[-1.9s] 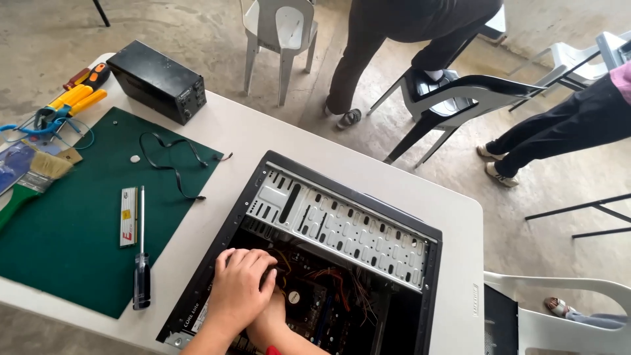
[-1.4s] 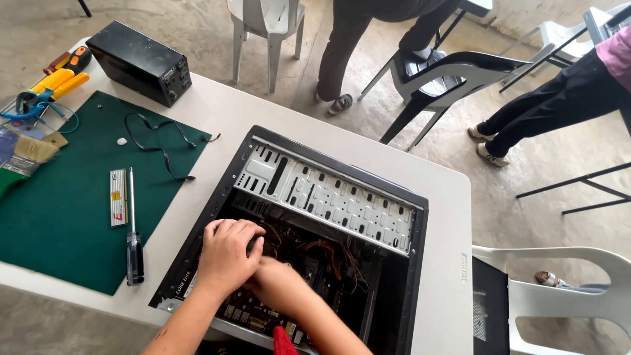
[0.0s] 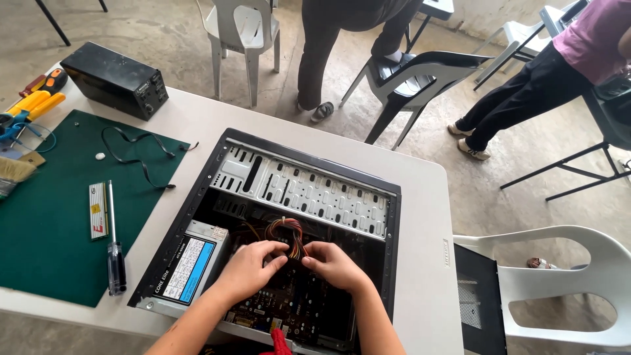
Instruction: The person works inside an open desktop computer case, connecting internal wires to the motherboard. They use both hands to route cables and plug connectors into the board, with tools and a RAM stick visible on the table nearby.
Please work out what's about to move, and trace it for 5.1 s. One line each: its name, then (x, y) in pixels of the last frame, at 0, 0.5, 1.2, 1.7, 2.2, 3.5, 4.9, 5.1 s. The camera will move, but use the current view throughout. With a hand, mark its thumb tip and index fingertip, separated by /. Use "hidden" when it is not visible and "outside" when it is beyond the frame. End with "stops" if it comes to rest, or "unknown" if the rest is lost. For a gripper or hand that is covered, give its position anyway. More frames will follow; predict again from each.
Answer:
left hand: (286, 260)/(288, 250) (284, 258)/(287, 256) (294, 239)/(294, 233) (285, 232)/(288, 228) (283, 226)/(288, 227) (290, 229)/(293, 228) stops
right hand: (301, 259)/(298, 260) (296, 254)/(295, 258) (297, 244)/(299, 238) (297, 235)/(295, 230) (295, 227)/(299, 224) (302, 233)/(305, 229) stops

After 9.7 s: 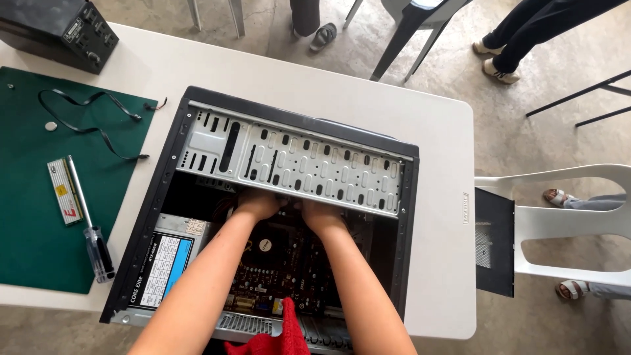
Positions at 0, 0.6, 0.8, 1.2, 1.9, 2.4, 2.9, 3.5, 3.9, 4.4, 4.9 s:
right hand: (293, 210)/(304, 204) (306, 223)/(316, 215) (298, 213)/(310, 204) (297, 199)/(310, 190) (296, 203)/(307, 195) (293, 207)/(302, 198) (292, 207)/(301, 199) (293, 203)/(301, 196) (292, 205)/(300, 198) (293, 205)/(299, 200) (289, 210)/(295, 203)

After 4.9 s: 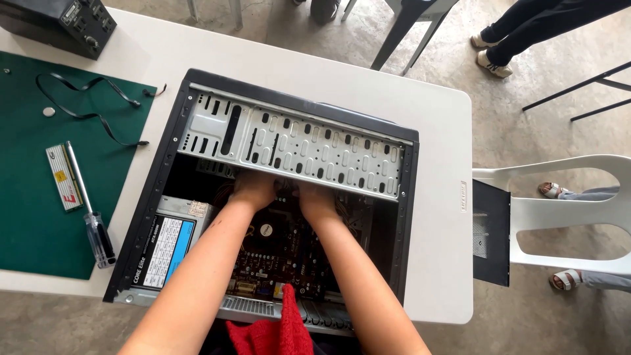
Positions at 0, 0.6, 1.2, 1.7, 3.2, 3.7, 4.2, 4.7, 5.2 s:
left hand: (281, 187)/(274, 184) (283, 192)/(277, 188) (287, 193)/(281, 187) (290, 188)/(279, 183) (299, 216)/(286, 212) (304, 225)/(307, 202) (334, 227)/(328, 221) (328, 228)/(328, 228) (327, 223)/(351, 212)
right hand: (290, 197)/(296, 190) (326, 204)/(330, 193) (335, 224)/(339, 209) (330, 226)/(333, 210) (368, 270)/(371, 252) (366, 267)/(369, 249) (368, 267)/(373, 248) (386, 264)/(411, 241) (385, 264)/(411, 241)

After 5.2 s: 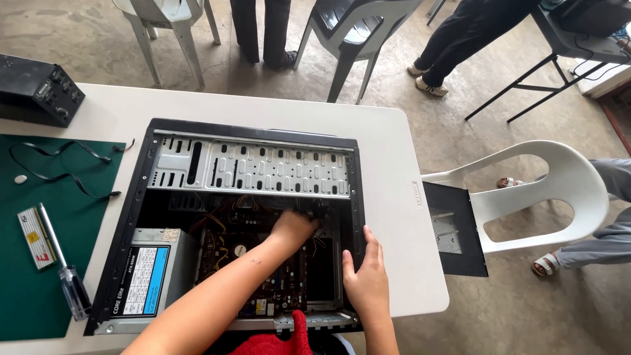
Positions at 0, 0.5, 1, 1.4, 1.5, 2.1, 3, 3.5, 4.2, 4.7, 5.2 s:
bunch of thin front-panel wires: (315, 221) (285, 240) (305, 219) (301, 216) (302, 217) (290, 233) (288, 226) (283, 221) (294, 212) (296, 218) (300, 212)
left hand: (297, 235)/(318, 222) (263, 232)/(277, 233) (296, 241)/(299, 235) (315, 241)/(312, 238) (318, 241)/(321, 236) (268, 255)/(276, 243) (259, 243)/(263, 231) (265, 233)/(266, 228) (279, 233)/(279, 229) (284, 235)/(294, 226) (284, 247)/(284, 245)
right hand: (347, 253)/(366, 229) (346, 255)/(367, 231) (332, 258)/(361, 229) (334, 256)/(362, 228) (334, 256)/(362, 227) (340, 250)/(364, 227) (299, 228)/(300, 226) (289, 228)/(290, 230) (298, 217)/(297, 214) (304, 232)/(305, 224) (309, 219)/(308, 214)

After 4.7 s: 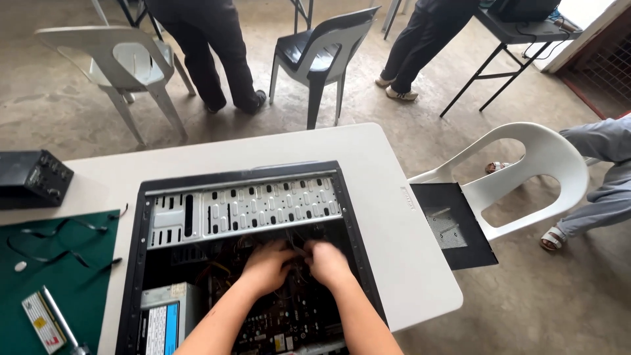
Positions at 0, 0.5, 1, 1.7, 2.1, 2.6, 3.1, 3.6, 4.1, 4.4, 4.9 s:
bunch of thin front-panel wires: (298, 249) (301, 243) (307, 244) (305, 239) (308, 238) (314, 233) (308, 250) (309, 246) (303, 252) (300, 253) (295, 258)
left hand: (290, 269)/(298, 257) (293, 280)/(292, 278) (300, 283)/(300, 270) (282, 280)/(285, 276) (294, 284)/(286, 278) (312, 288)/(315, 277) (314, 285)/(312, 279) (308, 269)/(303, 279) (301, 280)/(300, 281) (303, 270)/(304, 267) (278, 243)/(270, 242)
right hand: (308, 261)/(308, 253) (311, 247)/(309, 242) (326, 252)/(320, 245) (316, 240)/(308, 226) (314, 231)/(313, 223) (317, 237)/(310, 226) (320, 249)/(313, 253) (313, 249)/(308, 239) (310, 259)/(314, 234) (307, 260)/(307, 247) (303, 266)/(302, 259)

